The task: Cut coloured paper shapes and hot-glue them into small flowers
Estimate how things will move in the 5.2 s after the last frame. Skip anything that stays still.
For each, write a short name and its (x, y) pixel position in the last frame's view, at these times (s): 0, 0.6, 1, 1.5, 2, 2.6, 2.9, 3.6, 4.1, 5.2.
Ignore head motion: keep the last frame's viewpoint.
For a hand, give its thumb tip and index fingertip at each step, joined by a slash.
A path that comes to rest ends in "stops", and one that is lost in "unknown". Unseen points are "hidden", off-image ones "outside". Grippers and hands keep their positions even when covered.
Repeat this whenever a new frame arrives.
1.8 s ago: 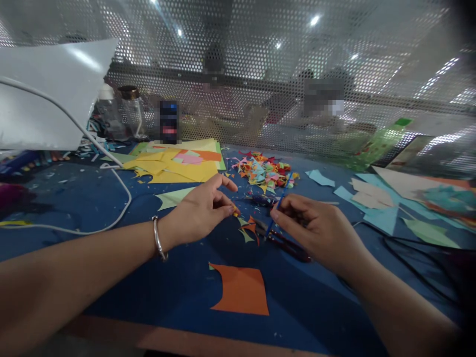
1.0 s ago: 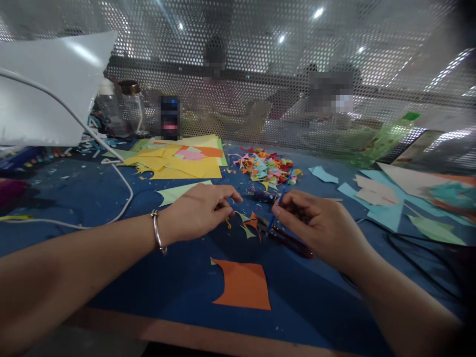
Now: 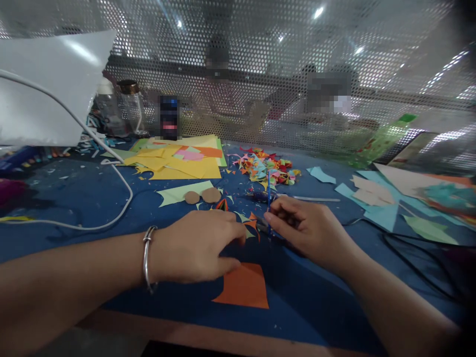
orange paper flower: (222, 205) (225, 205) (224, 203) (242, 209) (249, 211) (254, 220) (254, 221) (254, 221) (257, 225) (258, 225)
thin blue pen refill: (269, 198) (269, 243) stops
left hand: (237, 269)/(241, 255) (221, 205)/(228, 199) (221, 203)/(226, 202) (237, 206)/(241, 205) (251, 210)/(249, 207) (258, 216)/(250, 209) (258, 220)/(250, 211) (259, 225)/(250, 218) (265, 240)/(255, 220) (253, 232)/(253, 220)
right hand: (266, 216)/(275, 227) (256, 227)/(267, 238) (253, 222)/(261, 234) (251, 215)/(254, 222) (250, 216)/(253, 224) (254, 218)/(257, 227) (254, 219)/(256, 227) (259, 224)/(255, 227) (262, 228)/(257, 231) (266, 227)/(260, 231)

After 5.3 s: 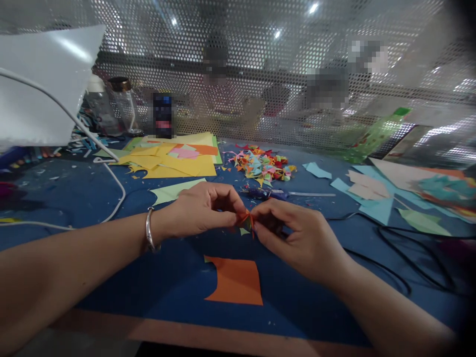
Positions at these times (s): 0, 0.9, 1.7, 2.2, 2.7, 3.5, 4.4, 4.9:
orange paper flower: (248, 220) (244, 216) (232, 243) (235, 242) (250, 216) (251, 214) (250, 216) (250, 220)
left hand: (244, 225)/(242, 217) (244, 216)/(239, 208) (237, 239)/(234, 230) (247, 223)/(244, 221) (230, 210)/(238, 215) (233, 216)/(242, 216) (242, 222)/(240, 221) (240, 217)/(239, 219)
right hand: (257, 224)/(250, 228) (257, 223)/(248, 223) (244, 244)/(229, 237) (245, 247)/(237, 243) (255, 222)/(251, 215) (256, 222)/(252, 213) (252, 223)/(249, 216) (252, 223)/(248, 217)

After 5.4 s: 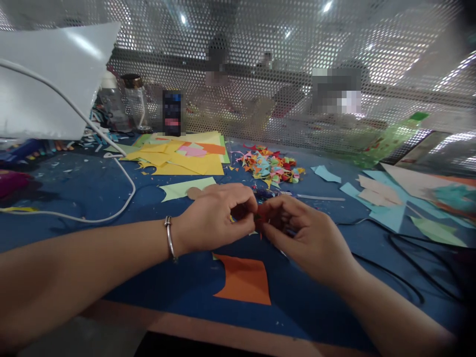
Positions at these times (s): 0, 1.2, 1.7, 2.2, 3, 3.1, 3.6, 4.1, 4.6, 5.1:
orange paper flower: (260, 216) (259, 214) (259, 214) (254, 214) (250, 203) (248, 203) (245, 201) (245, 203) (244, 203) (230, 172)
blue hot glue gun: (268, 194) (268, 194) (268, 194) (268, 194) (268, 194) (268, 194) (268, 194) (268, 194) (268, 194) (284, 195)
left hand: (248, 216)/(252, 218) (253, 216)/(251, 215) (252, 217)/(255, 218) (246, 215)/(249, 216) (243, 206)/(243, 208) (242, 207)/(241, 209) (239, 202)/(238, 204) (237, 202)/(240, 205) (238, 201)/(239, 203) (232, 174)/(225, 173)
right hand: (261, 222)/(257, 218) (264, 219)/(256, 215) (266, 217)/(259, 218) (261, 215)/(251, 218) (256, 208)/(248, 207) (255, 208)/(247, 208) (251, 200)/(245, 205) (251, 204)/(246, 211) (254, 200)/(246, 209) (287, 204)/(295, 205)

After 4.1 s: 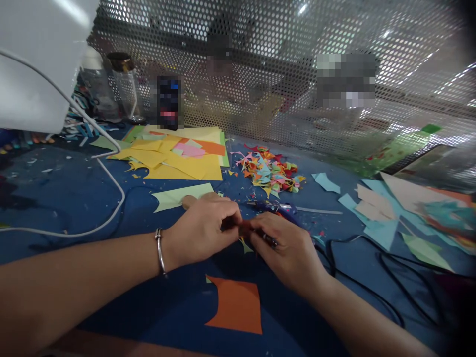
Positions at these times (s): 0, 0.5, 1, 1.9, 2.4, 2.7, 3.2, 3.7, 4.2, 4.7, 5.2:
orange paper flower: (245, 229) (243, 229) (231, 193) (234, 194) (237, 198) (237, 200) (238, 204) (238, 205) (238, 206) (237, 202) (230, 189)
blue hot glue gun: (278, 209) (278, 209) (284, 212) (314, 199) (313, 211) (312, 219) (312, 222) (311, 223) (311, 223) (310, 220) (302, 209)
left hand: (236, 227)/(239, 231) (237, 226)/(238, 228) (232, 196)/(225, 193) (233, 203)/(224, 198) (234, 205)/(227, 201) (233, 207)/(228, 205) (233, 209)/(229, 207) (233, 211)/(229, 208) (233, 212)/(230, 208) (232, 209)/(228, 206) (231, 196)/(222, 191)
right hand: (251, 230)/(245, 237) (255, 229)/(246, 236) (287, 223)/(295, 223) (314, 213)/(315, 223) (291, 220)/(302, 244) (284, 227)/(298, 249) (280, 230)/(282, 244) (279, 231)/(267, 229) (278, 231)/(266, 226) (278, 229)/(268, 226) (280, 214)/(297, 240)

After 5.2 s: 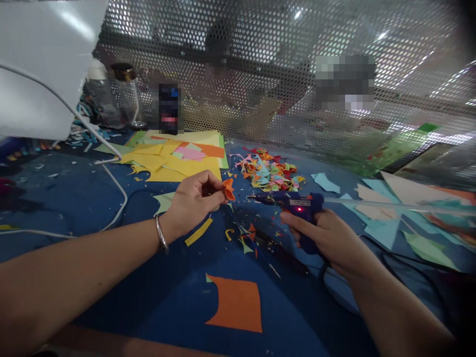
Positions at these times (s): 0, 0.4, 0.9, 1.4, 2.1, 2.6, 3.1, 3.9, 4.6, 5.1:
orange paper flower: (228, 189) (233, 193) (234, 194) (235, 195) (242, 212) (245, 217) (247, 220) (249, 211) stops
blue hot glue gun: (298, 207) (289, 206) (269, 206) stops
curled yellow paper strip: (229, 234) (229, 234) (229, 234) (229, 234) (257, 221) (254, 222) (254, 225) (252, 215) stops
left hand: (229, 197)/(221, 192) (231, 202)/(227, 196) (232, 201)/(228, 197) (234, 200)/(229, 197) (232, 215)/(236, 215) (232, 218)/(238, 220) (233, 221)/(240, 224) (238, 216)/(243, 218) stops
right hand: (278, 213)/(296, 239) (275, 213)/(298, 238) (255, 228)/(252, 229) (238, 230)/(234, 234) (266, 218)/(262, 220) (263, 220)/(257, 220) (262, 221)/(256, 222) stops

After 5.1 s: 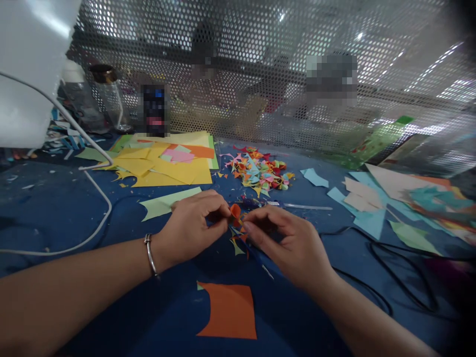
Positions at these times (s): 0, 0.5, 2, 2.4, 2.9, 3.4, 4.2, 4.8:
orange paper flower: (235, 214) (235, 209) (239, 216) (237, 215) (233, 220) (251, 162) hidden hidden
orange paper sheet with curved cutout: (231, 310) (231, 310) (231, 310) (231, 310) (231, 310) (231, 310) (231, 310) (238, 319)
left hand: (224, 217)/(229, 220) (225, 213)/(229, 215) (227, 221)/(232, 223) (227, 219)/(231, 221) (227, 218)/(227, 219) (245, 170)/(251, 170) (243, 333)/(234, 293) (244, 333)/(237, 310)
right hand: (247, 221)/(245, 227) (263, 214)/(262, 222) (248, 229)/(248, 237) (251, 225)/(250, 233) (262, 239)/(257, 249) (255, 260)/(251, 269) (246, 251)/(244, 259) (243, 251)/(245, 260)

